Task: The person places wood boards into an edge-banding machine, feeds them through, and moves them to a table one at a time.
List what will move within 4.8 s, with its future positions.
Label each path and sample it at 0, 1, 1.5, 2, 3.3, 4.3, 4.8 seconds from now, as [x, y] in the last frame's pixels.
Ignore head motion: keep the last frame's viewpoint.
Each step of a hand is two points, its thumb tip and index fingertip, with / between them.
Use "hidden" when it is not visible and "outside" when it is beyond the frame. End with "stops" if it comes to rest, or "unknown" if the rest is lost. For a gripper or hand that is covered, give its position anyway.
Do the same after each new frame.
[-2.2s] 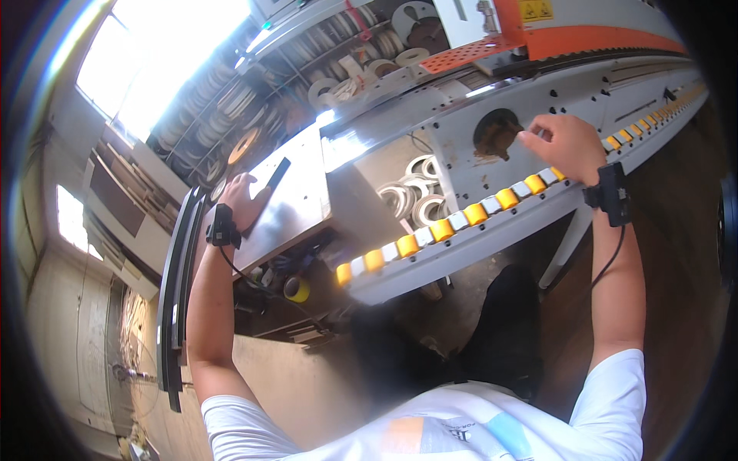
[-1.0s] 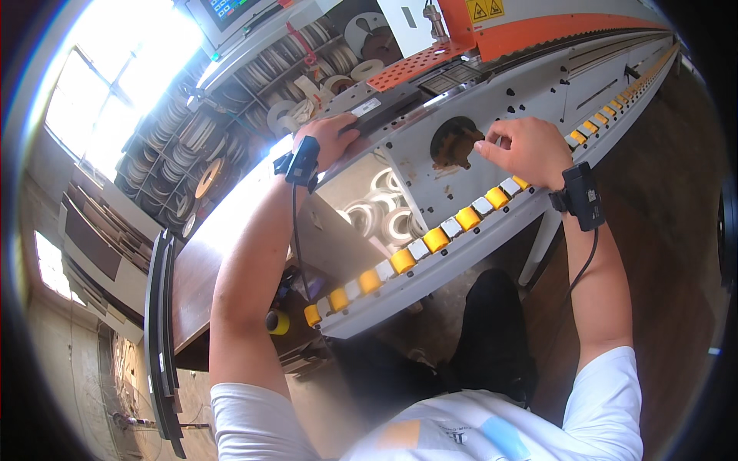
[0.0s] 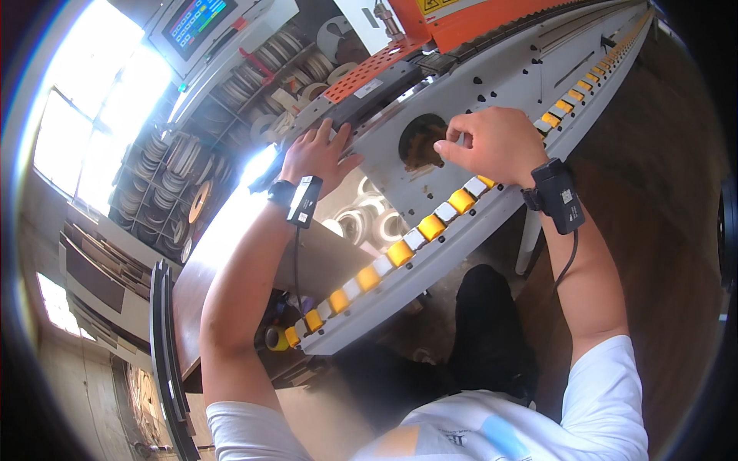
long dark wood board: [168, 334] [168, 334] [166, 354] [170, 342] [316, 141] [382, 92] hidden
left hand: [356, 157]/[344, 124] [241, 216]/[224, 203] [181, 355]/[171, 360] [185, 358]/[172, 349] [304, 165]/[299, 156] [202, 287]/[190, 280] [185, 351]/[175, 352]
right hand: [444, 147]/[463, 145] [455, 132]/[468, 134] [470, 122]/[485, 129] [464, 129]/[478, 131] [448, 144]/[468, 143] [462, 130]/[474, 133] [464, 128]/[480, 132]

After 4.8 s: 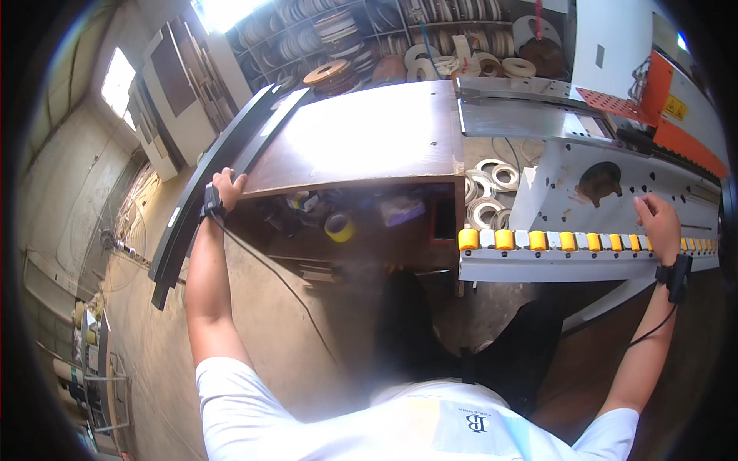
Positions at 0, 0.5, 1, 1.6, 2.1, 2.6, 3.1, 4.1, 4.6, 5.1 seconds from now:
long dark wood board: [244, 160] [336, 132] [497, 120] [542, 111] [542, 113] [562, 112] [567, 113] hidden hidden hidden
long dark wood board: [198, 184] [198, 184] [198, 184] [198, 184] [198, 184] [198, 184] [198, 184] [206, 172] [210, 168] [220, 163]
left hand: [244, 177]/[230, 171] [300, 170]/[298, 148] [427, 142]/[433, 122] [484, 111]/[481, 101] [490, 111]/[487, 99] [506, 118]/[495, 109] [522, 120]/[520, 107] [213, 187]/[194, 175] [211, 182]/[199, 172] [222, 178]/[210, 163]
right hand: [637, 199]/[639, 210] [632, 201]/[635, 210] [630, 201]/[634, 209] [630, 201]/[635, 210] [632, 201]/[636, 210] [631, 203]/[635, 213] [635, 203]/[636, 209] [649, 208]/[649, 221] stops

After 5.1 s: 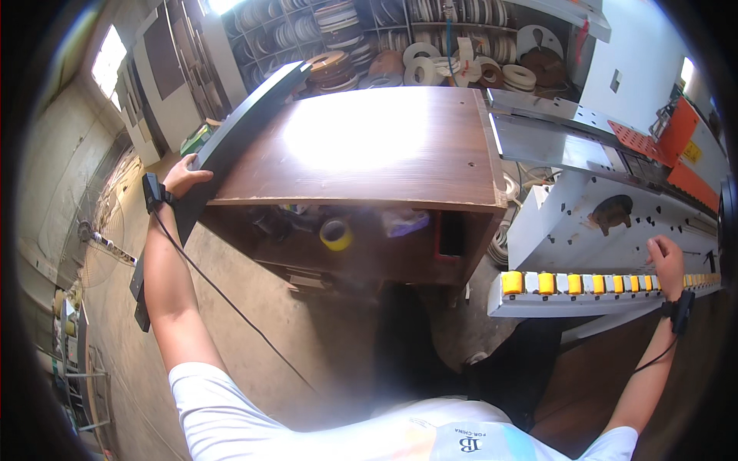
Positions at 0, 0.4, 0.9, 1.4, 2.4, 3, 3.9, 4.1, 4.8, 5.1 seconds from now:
long dark wood board: [210, 161] [238, 138] [488, 151] [571, 155] [593, 140] [580, 140] [650, 170] [650, 170] hidden hidden
long dark wood board: hidden hidden [246, 137] [246, 137] [246, 137] [246, 137] [273, 132] [347, 123] [541, 135] [567, 134]
left hand: [209, 175]/[196, 155] [223, 171]/[214, 145] [340, 182]/[352, 139] [491, 148]/[496, 136] [573, 145]/[576, 133] [466, 126]/[465, 118] [268, 158]/[251, 130] [321, 158]/[312, 117] [494, 140]/[496, 126] [514, 130]/[511, 121]

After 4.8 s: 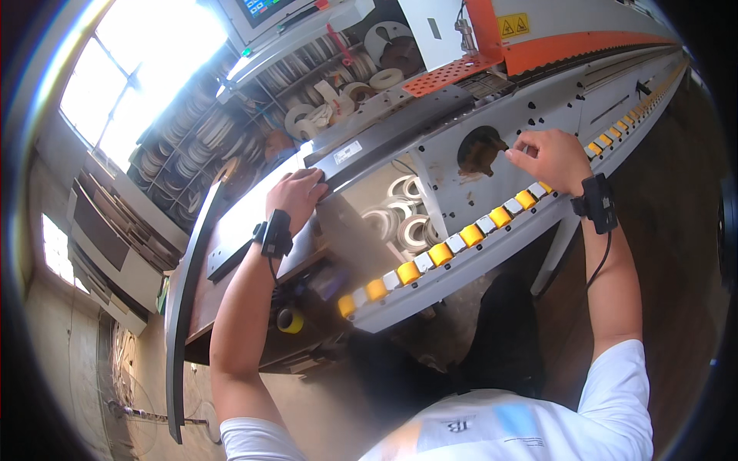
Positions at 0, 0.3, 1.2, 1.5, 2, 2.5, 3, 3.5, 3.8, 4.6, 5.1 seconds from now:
long dark wood board: [326, 167] [349, 146] [352, 149] [357, 148] [362, 145] [422, 116] [370, 135] [314, 167] [314, 167] hidden hidden
long dark wood board: [181, 282] [181, 282] [181, 282] [181, 282] [181, 282] [181, 282] [181, 282] [173, 307] [182, 296] [260, 232] [327, 172]
left hand: [322, 187]/[320, 173] [335, 165]/[333, 158] [315, 171]/[313, 160] [307, 168]/[306, 157] [306, 169]/[306, 159] [372, 143]/[371, 144] [355, 153]/[357, 142] [203, 261]/[189, 251] [192, 300]/[173, 298] [262, 255]/[247, 229] [331, 178]/[328, 170]
right hand: [511, 154]/[525, 157] [511, 155]/[524, 158] [502, 157]/[512, 155] [499, 155]/[510, 156] [496, 156]/[505, 155] [501, 159]/[512, 156] [512, 153]/[525, 153] [520, 147]/[529, 153] [520, 147]/[529, 152] [513, 152]/[525, 153] [513, 153]/[525, 155]

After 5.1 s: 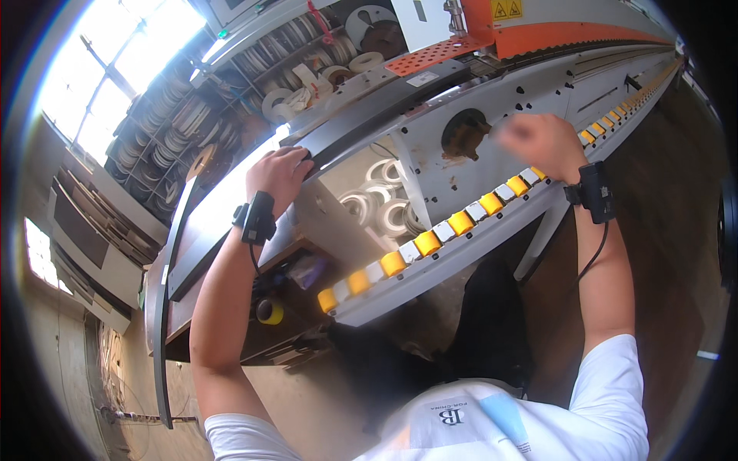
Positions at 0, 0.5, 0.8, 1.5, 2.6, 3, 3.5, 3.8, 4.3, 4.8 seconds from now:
long dark wood board: [302, 156] [322, 132] [317, 133] [310, 133] [368, 100] [320, 130] [320, 130] [320, 130] [320, 130] hidden
long dark wood board: [165, 274] [165, 274] [165, 274] [165, 274] [165, 274] [165, 274] [165, 280] [167, 284] [206, 269] [286, 167]
left hand: [308, 163]/[305, 154] [317, 146]/[315, 136] [317, 146]/[313, 134] [313, 148]/[310, 137] [355, 124]/[352, 112] [247, 197]/[244, 188] [173, 278]/[162, 277] [174, 276]/[161, 282] [196, 292]/[187, 273] [285, 183]/[280, 169]

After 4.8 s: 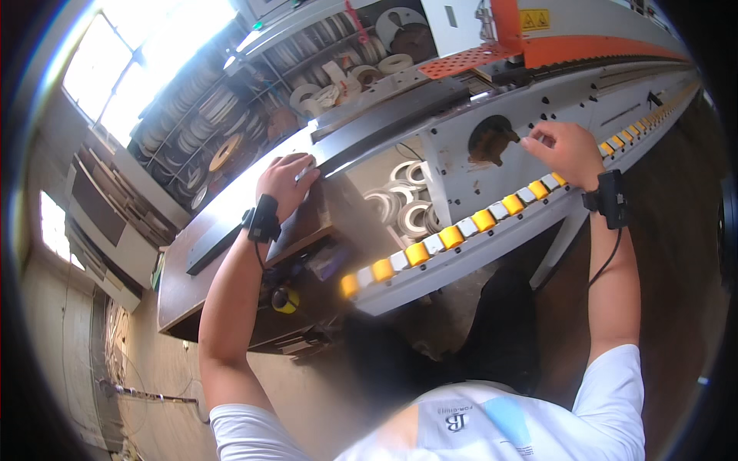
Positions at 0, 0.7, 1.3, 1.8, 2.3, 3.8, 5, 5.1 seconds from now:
long dark wood board: [317, 157] [365, 121] [365, 119] [363, 121] [366, 120] [419, 103] hidden hidden
left hand: [314, 173]/[310, 159] [368, 130]/[356, 135] [367, 132]/[359, 118] [360, 134]/[351, 125] [361, 134]/[354, 130] [337, 347]/[326, 340] [358, 384]/[361, 388] [347, 383]/[353, 390]
right hand: [526, 142]/[537, 143] [525, 143]/[538, 147] [529, 143]/[541, 146] [529, 142]/[541, 143] [528, 143]/[539, 144] [533, 134]/[539, 139] [540, 193]/[542, 193] [531, 197]/[532, 196]

